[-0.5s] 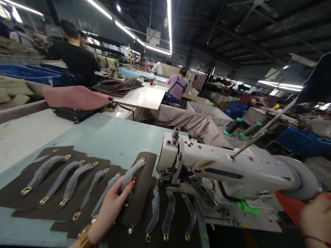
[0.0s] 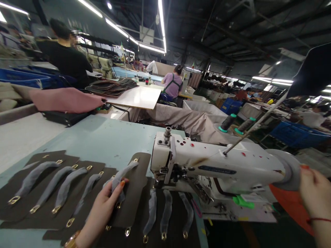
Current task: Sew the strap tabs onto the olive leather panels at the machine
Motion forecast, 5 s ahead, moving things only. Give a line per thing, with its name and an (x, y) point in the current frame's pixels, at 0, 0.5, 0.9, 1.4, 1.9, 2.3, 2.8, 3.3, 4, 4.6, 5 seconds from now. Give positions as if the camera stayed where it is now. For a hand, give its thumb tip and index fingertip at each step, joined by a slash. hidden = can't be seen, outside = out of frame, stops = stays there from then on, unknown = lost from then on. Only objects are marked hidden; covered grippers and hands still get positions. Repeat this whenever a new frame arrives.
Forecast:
olive leather panel with wrapped handle: (131, 189) (126, 194) (127, 193) (128, 190) (129, 193) (129, 194) (138, 199) (138, 198) (137, 201) stops
pink thread snips: (196, 207) (197, 212) (203, 226) (161, 189) (163, 190) (157, 212) (161, 194) (161, 193) (162, 191) (163, 195) (154, 198)
left hand: (122, 184)/(126, 180) (116, 189)/(120, 184) stops
right hand: (299, 171)/(295, 173) (199, 217)/(196, 209) (203, 230)/(200, 220) (162, 192)/(161, 192) (166, 195)/(164, 194) (156, 215)/(156, 205) (153, 189)/(152, 199) (151, 189)/(150, 191) (157, 187)/(156, 193) (158, 190)/(156, 189) (152, 197)/(148, 188)

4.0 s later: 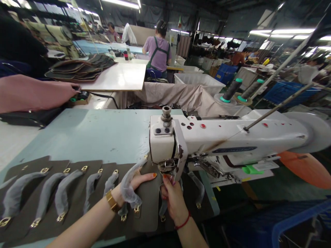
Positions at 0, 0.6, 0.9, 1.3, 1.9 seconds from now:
olive leather panel with wrapped handle: (145, 195) (146, 192) (143, 193) (142, 191) (144, 185)
pink thread snips: (171, 180) (173, 183) (164, 188) (166, 187) (163, 184)
left hand: (156, 173)/(160, 168) (156, 172)/(159, 166) (155, 172)/(158, 170) (154, 169)/(158, 168) (157, 167)/(161, 162)
right hand: (164, 176)/(164, 180) (166, 178)/(164, 177) (161, 185)/(155, 178) (161, 183)/(161, 174) (161, 182)/(161, 170)

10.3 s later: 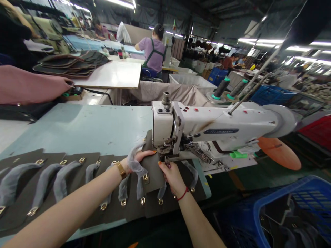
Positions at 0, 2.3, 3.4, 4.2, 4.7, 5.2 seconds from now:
olive leather panel with wrapped handle: (149, 165) (153, 167) (152, 157) (152, 153) stops
pink thread snips: (168, 165) (177, 157) (169, 161) (171, 171) (171, 169) (170, 167)
left hand: (156, 152)/(158, 152) (161, 158)/(158, 155) unknown
right hand: (159, 162)/(159, 168) (169, 158)/(173, 166) (161, 159)/(161, 166) (162, 172)/(163, 179) (162, 167)/(164, 178) (162, 167)/(163, 176)

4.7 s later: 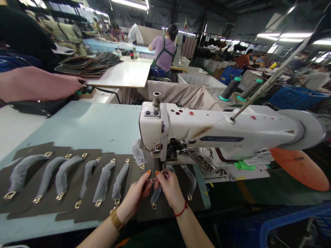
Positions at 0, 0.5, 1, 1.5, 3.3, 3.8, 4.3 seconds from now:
olive leather panel with wrapped handle: (143, 159) (143, 159) (143, 159) (143, 149) (127, 150) (124, 163) (124, 166)
pink thread snips: (165, 174) (165, 171) (165, 171) (165, 171) (156, 165) (162, 165) (165, 175)
left hand: (150, 172)/(147, 189) (152, 171)/(153, 180) (152, 162)/(152, 173) (151, 156)/(147, 168) (141, 164)/(150, 152) (147, 169)/(148, 155) (148, 168)/(151, 162)
right hand: (156, 171)/(158, 183) (156, 171)/(157, 181) (156, 162)/(154, 172) (156, 168)/(152, 173) (150, 159)/(146, 162) (154, 161)/(150, 164) (156, 171)/(156, 179)

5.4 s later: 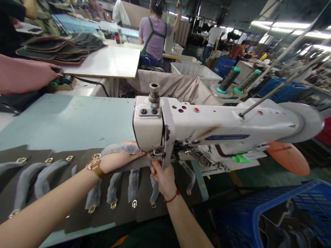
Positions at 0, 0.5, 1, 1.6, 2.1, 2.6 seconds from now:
olive leather panel with wrapped handle: (123, 158) (120, 156) (114, 159) (115, 162) (113, 169) (116, 182)
pink thread snips: hidden hidden (162, 161) (163, 174) (163, 175) (165, 172)
left hand: (145, 151)/(148, 151) (140, 154)/(138, 152) (149, 159)/(150, 167) (150, 153)/(143, 165) (149, 153)/(143, 167) (149, 161)/(152, 170)

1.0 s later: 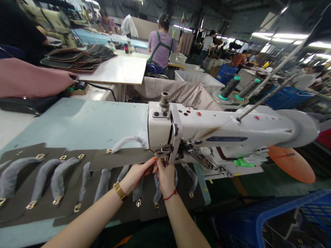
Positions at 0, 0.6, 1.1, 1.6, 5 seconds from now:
olive leather panel with wrapped handle: (123, 158) (124, 160) (122, 166) (124, 179) (147, 186)
pink thread snips: (165, 162) (167, 174) (167, 175) (169, 172) (166, 168)
left hand: (154, 159)/(155, 167) (155, 154)/(148, 165) (154, 154)/(148, 167) (154, 161)/(156, 170) (142, 156)/(144, 151)
right hand: (158, 157)/(154, 170) (159, 170)/(154, 177) (160, 172)/(155, 177) (164, 167)/(158, 173) (157, 167)/(157, 172)

